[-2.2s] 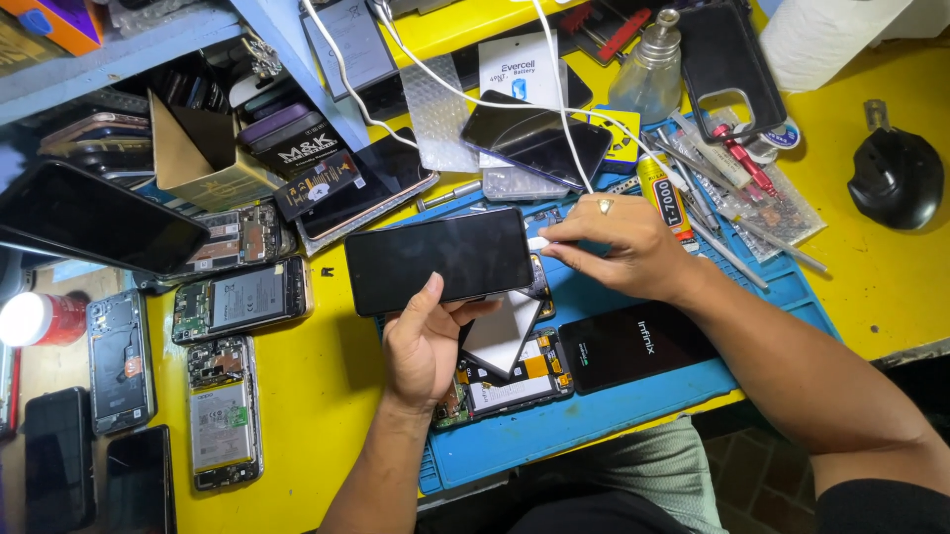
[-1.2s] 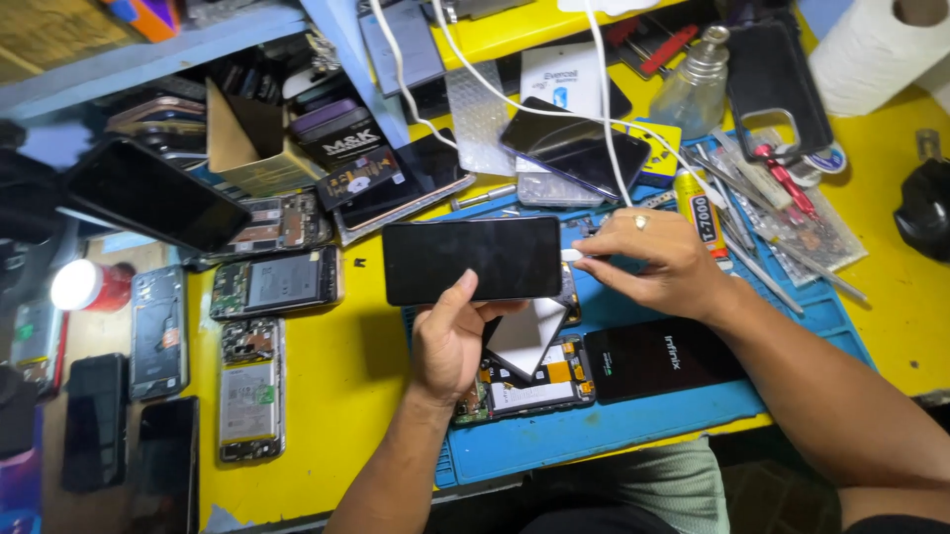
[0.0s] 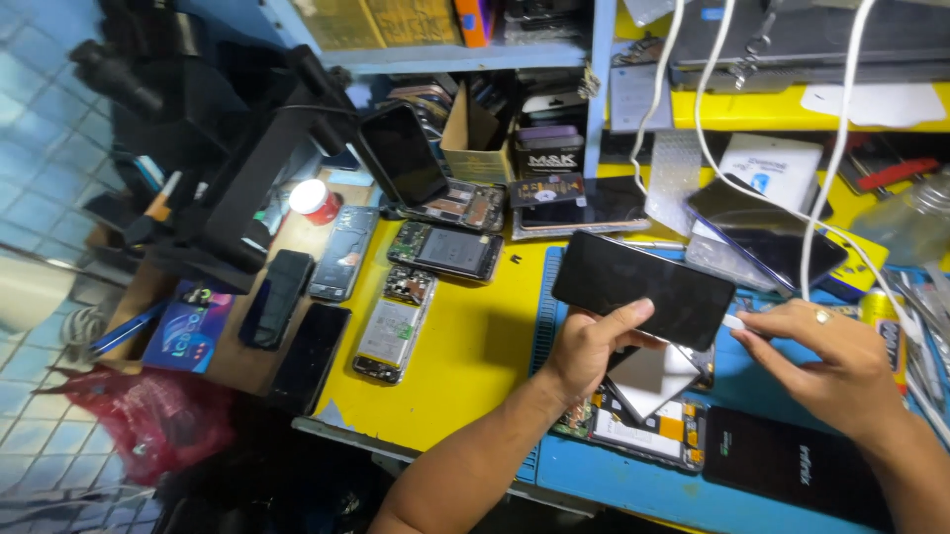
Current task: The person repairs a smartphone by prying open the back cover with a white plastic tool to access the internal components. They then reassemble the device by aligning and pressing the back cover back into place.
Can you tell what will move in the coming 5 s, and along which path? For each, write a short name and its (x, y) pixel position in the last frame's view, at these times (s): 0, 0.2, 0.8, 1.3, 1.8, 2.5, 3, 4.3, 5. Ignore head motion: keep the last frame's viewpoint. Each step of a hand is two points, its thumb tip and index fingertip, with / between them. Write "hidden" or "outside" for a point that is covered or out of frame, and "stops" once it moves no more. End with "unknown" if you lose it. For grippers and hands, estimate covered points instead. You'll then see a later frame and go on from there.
black smartphone: (643, 289) (648, 291) (664, 316) (651, 338) (654, 327) (691, 319) (669, 338) stops
left hand: (647, 308)/(662, 308) (654, 309)/(647, 335) (681, 344)/(698, 343) (679, 371)/(671, 304) (680, 354)/(676, 288) (629, 358)/(643, 249) (637, 368)/(651, 302) (643, 374)/(652, 309) (641, 371)/(650, 310)
right hand: (742, 335)/(745, 326) (739, 334)/(743, 322) (699, 369)/(735, 292) (686, 372)/(718, 302) (688, 370)/(721, 301) (726, 366)/(763, 296) (705, 386)/(725, 308) (703, 394)/(717, 318) (703, 392)/(717, 315)

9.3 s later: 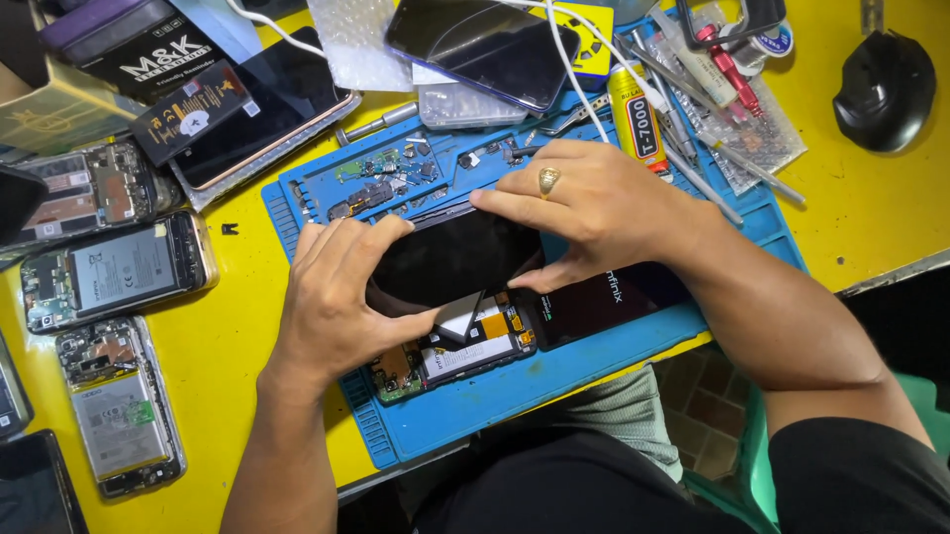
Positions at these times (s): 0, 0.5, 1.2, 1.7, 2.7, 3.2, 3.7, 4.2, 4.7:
black smartphone: (447, 263) (447, 261) (449, 262) (449, 261) (450, 258) (448, 257) (464, 252) (465, 251) (458, 255)
left hand: (441, 289)/(406, 232) (439, 287)/(406, 231) (442, 287)/(407, 234) (440, 286)/(407, 230) (441, 288)/(406, 233) (444, 293)/(407, 234) (444, 306)/(418, 213) (446, 303)/(419, 212) (444, 309)/(415, 220)
right hand: (506, 282)/(477, 199) (506, 282)/(477, 199) (507, 284)/(478, 200) (506, 282)/(477, 199) (508, 280)/(476, 197) (508, 282)/(476, 197) (526, 272)/(473, 180) (528, 273)/(477, 180) (517, 275)/(479, 191)

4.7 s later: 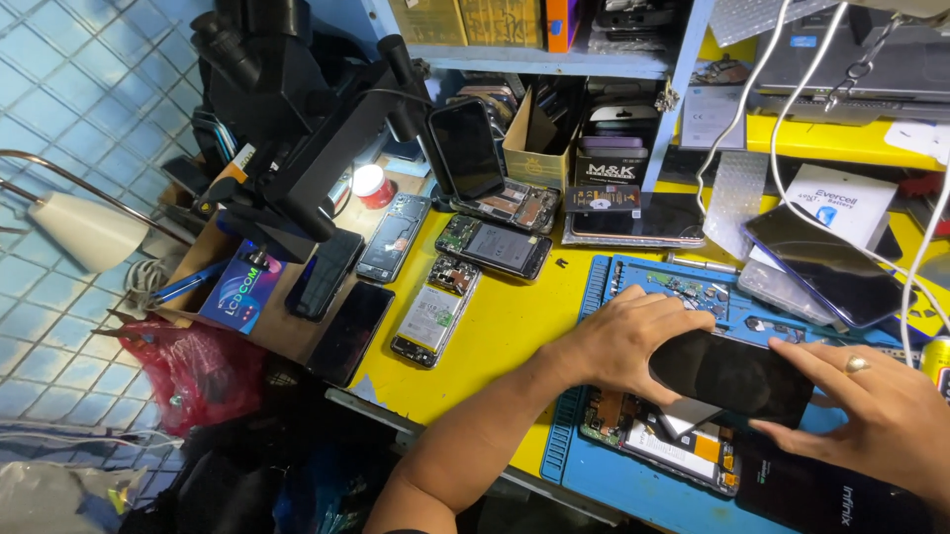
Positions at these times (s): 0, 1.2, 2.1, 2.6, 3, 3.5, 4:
black smartphone: (723, 372) (721, 367) (717, 339) (722, 338) (716, 340) (718, 340) (721, 346)
left hand: (680, 401)/(710, 329) (686, 391)/(717, 328) (691, 370)/(690, 285) (703, 372)/(700, 299) (696, 374)/(700, 301) (692, 367)/(695, 301) (676, 376)/(692, 303)
right hand: (757, 422)/(777, 340) (765, 418)/(781, 338) (822, 364)/(837, 349) (830, 362)/(835, 348) (822, 369)/(830, 349) (821, 369)/(830, 353) (821, 376)/(817, 355)

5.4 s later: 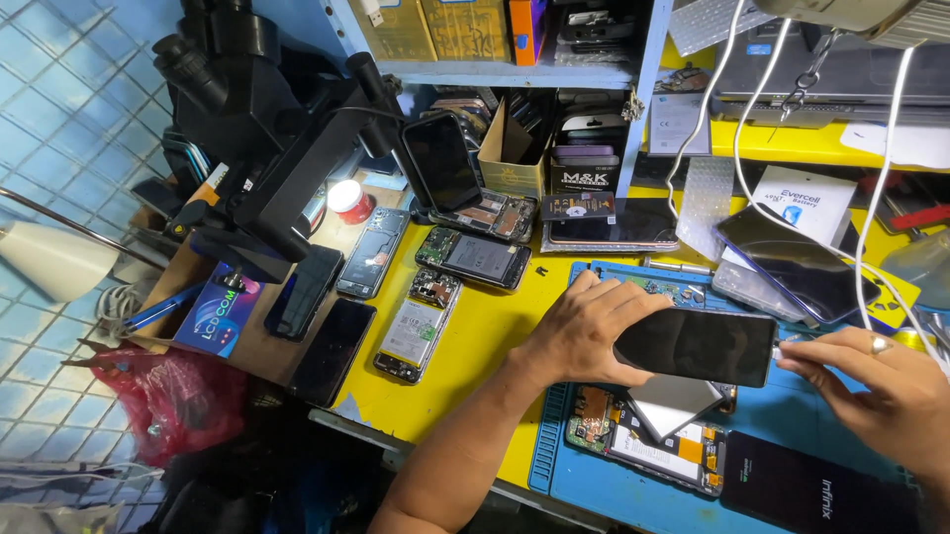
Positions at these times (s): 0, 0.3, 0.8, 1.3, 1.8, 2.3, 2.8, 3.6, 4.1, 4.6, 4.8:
left hand: (653, 379)/(664, 302) (655, 381)/(665, 304) (655, 378)/(665, 304) (653, 377)/(667, 299) (654, 376)/(671, 293) (650, 363)/(674, 287) (651, 367)/(674, 285) (651, 365)/(678, 289) (652, 368)/(670, 297) (655, 361)/(671, 300) (663, 360)/(673, 299)

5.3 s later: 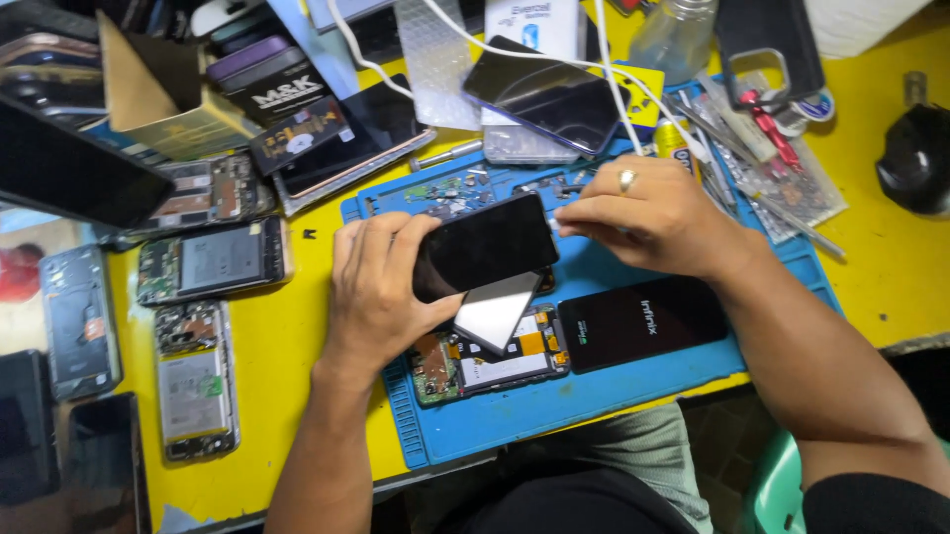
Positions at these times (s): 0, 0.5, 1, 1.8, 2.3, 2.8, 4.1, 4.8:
left hand: (460, 287)/(435, 219) (475, 283)/(437, 225) (480, 278)/(434, 227) (470, 286)/(432, 228) (473, 284)/(431, 229) (469, 298)/(433, 228) (466, 294)/(434, 227) (472, 291)/(432, 228)
right hand: (561, 219)/(561, 220) (562, 222)/(562, 219) (565, 228)/(566, 215) (562, 228)/(565, 214) (566, 228)/(560, 215) (568, 237)/(556, 221) stops

